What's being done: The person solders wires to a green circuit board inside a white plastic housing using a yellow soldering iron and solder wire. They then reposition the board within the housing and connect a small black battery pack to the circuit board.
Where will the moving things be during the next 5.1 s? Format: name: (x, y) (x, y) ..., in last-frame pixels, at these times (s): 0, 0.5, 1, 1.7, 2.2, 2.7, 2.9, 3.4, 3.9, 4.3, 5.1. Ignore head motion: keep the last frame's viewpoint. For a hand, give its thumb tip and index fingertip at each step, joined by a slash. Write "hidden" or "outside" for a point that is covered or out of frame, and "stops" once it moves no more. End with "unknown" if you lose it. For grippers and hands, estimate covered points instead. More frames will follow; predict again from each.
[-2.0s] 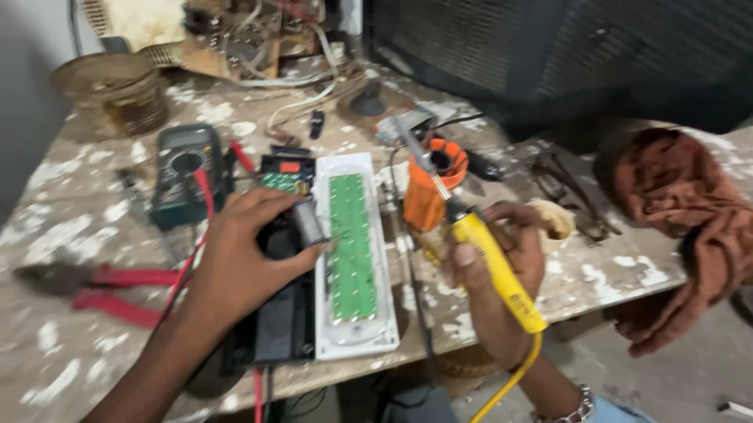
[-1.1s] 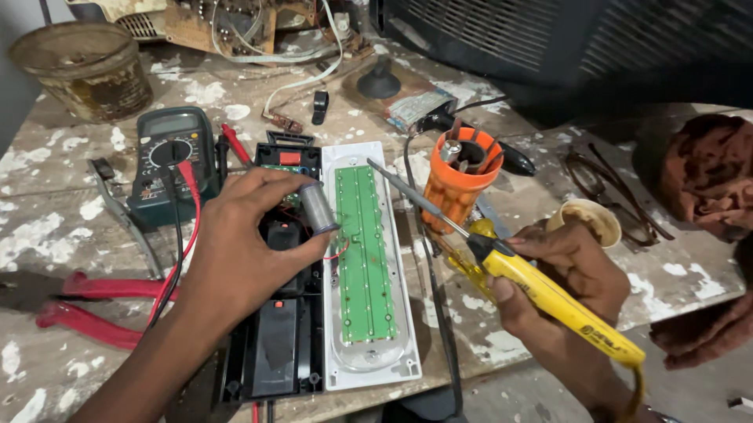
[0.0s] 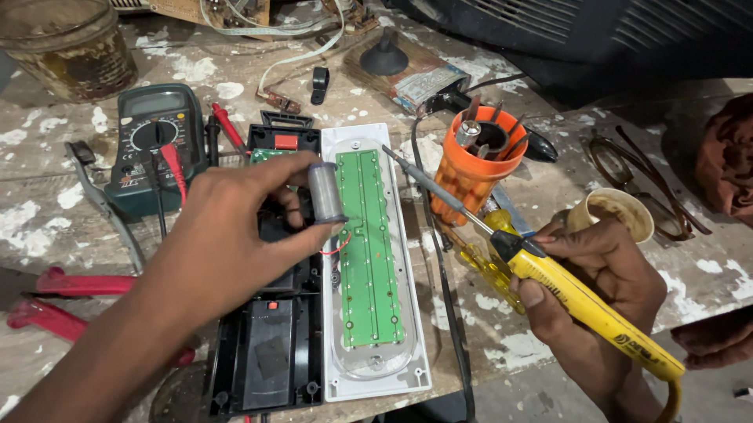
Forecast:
yellow soldering iron: (537, 267) (537, 270) (521, 275) (522, 282) (524, 287) (532, 294) (533, 294) (535, 294) (534, 297) stops
spool of solder wire: (326, 194) (324, 204) (323, 200) (329, 205) (333, 206) (334, 207) stops
left hand: (329, 232)/(313, 155) (331, 242)/(313, 164) (327, 241)/(310, 166) (333, 243)/(313, 164) (334, 248)/(317, 170) (333, 246)/(323, 173) (333, 246)/(323, 171) (331, 245)/(320, 173) (329, 245)/(321, 173) (331, 246)/(324, 176) (329, 251)/(323, 179)
right hand: (531, 273)/(551, 249) (531, 274)/(553, 251) (510, 284)/(531, 259) (511, 290)/(530, 262) (516, 293)/(531, 267) (519, 293)/(532, 276) stops

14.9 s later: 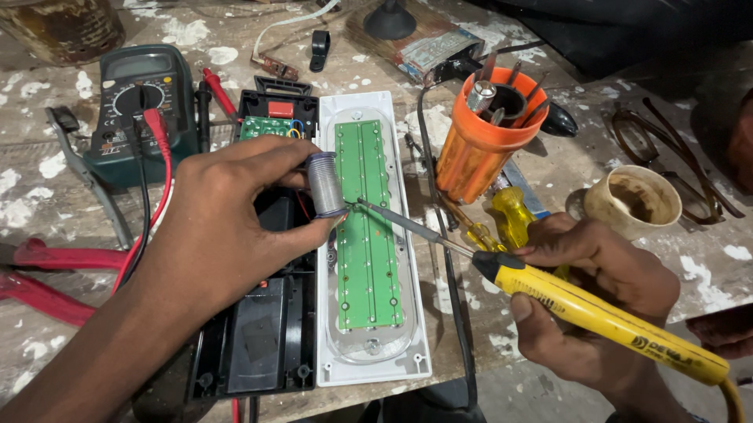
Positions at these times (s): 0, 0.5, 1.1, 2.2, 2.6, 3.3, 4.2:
yellow soldering iron: (526, 281) (523, 282) (525, 283) (527, 283) (528, 283) (528, 283) (550, 276)
spool of solder wire: (325, 184) (325, 185) (324, 185) (324, 184) (325, 184) (326, 184) (298, 166)
left hand: (320, 224)/(308, 148) (322, 225)/(310, 149) (325, 223)/(310, 150) (322, 224)/(305, 146) (324, 223)/(306, 145) (325, 223)/(306, 148) (305, 222)/(269, 146)
right hand: (520, 288)/(539, 261) (516, 286)/(537, 263) (520, 284)/(541, 263) (520, 283)/(539, 261) (520, 284)/(538, 261) (521, 284)/(540, 262) (530, 282)/(557, 246)

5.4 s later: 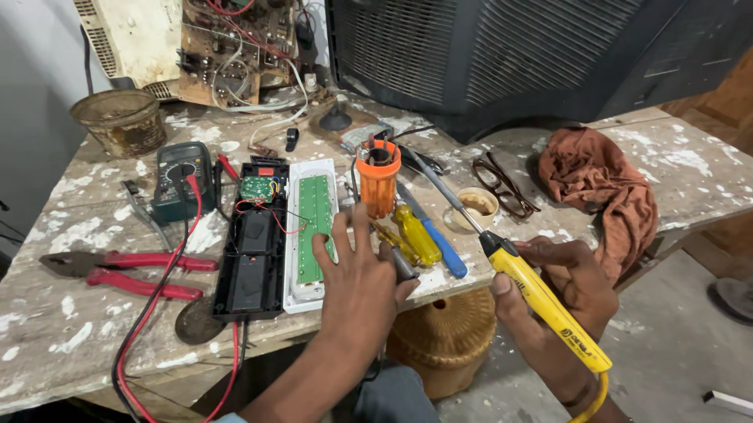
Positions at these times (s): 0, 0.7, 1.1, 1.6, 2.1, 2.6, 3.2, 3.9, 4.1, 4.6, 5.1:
yellow soldering iron: (511, 267) (493, 260) (444, 260) (422, 265) (390, 277) (361, 308) (321, 343) (324, 334) (322, 337) (319, 338) (372, 281)
spool of solder wire: (401, 266) (374, 260) stops
small round dark flux tin: (200, 321) (200, 321) (200, 321) (200, 321) (200, 321) (189, 315) (148, 293) (150, 288) (154, 287) (159, 286) (177, 298)
left hand: (413, 287)/(383, 248) (312, 288)/(274, 239) (245, 336)/(200, 265) (216, 354)/(171, 275) (218, 351)/(192, 290) (218, 345)/(195, 287) (178, 331)/(134, 277) (172, 326)/(131, 274) (173, 324)/(132, 273) (172, 324)/(133, 274) (188, 332)/(153, 280)
right hand: (504, 273)/(529, 251) (486, 270)/(505, 244) (439, 272)/(451, 249) (418, 273)/(430, 246) (386, 286)/(394, 257) (355, 319)/(353, 285) (307, 344)/(304, 310) (321, 336)/(313, 306) (321, 342)/(313, 309) (318, 341)/(309, 312) (366, 286)/(372, 261)

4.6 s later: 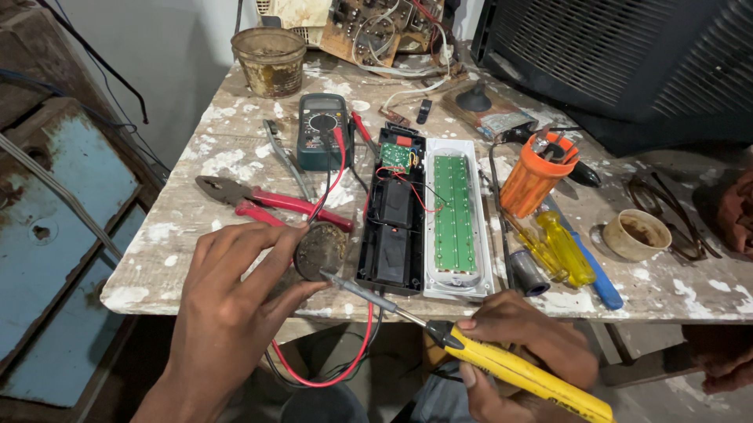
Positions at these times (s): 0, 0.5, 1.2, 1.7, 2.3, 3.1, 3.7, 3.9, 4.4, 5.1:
yellow soldering iron: (475, 352) (531, 301) (577, 256) (591, 252) (581, 245) (579, 235) (574, 235) (578, 240) (576, 253) (574, 257)
small round dark flux tin: (320, 251) (321, 263) (311, 280) hidden hidden hidden hidden hidden hidden hidden
left hand: (317, 290)/(296, 232) (323, 300)/(302, 239) (317, 316)/(293, 259) (395, 217)/(381, 178) (429, 239)/(399, 162) (429, 248)/(386, 167) (428, 249)/(387, 170) (429, 249)/(388, 172) (429, 249)/(410, 179) (427, 248)/(405, 191)
right hand: (467, 353)/(471, 322) (522, 304)/(535, 278) (572, 253)/(570, 247) (592, 244)/(588, 240) (574, 244)/(575, 232) (569, 234)/(574, 221) (573, 231)/(573, 221) (577, 234)/(576, 236) (576, 237)/(579, 243) (571, 238)/(578, 252)

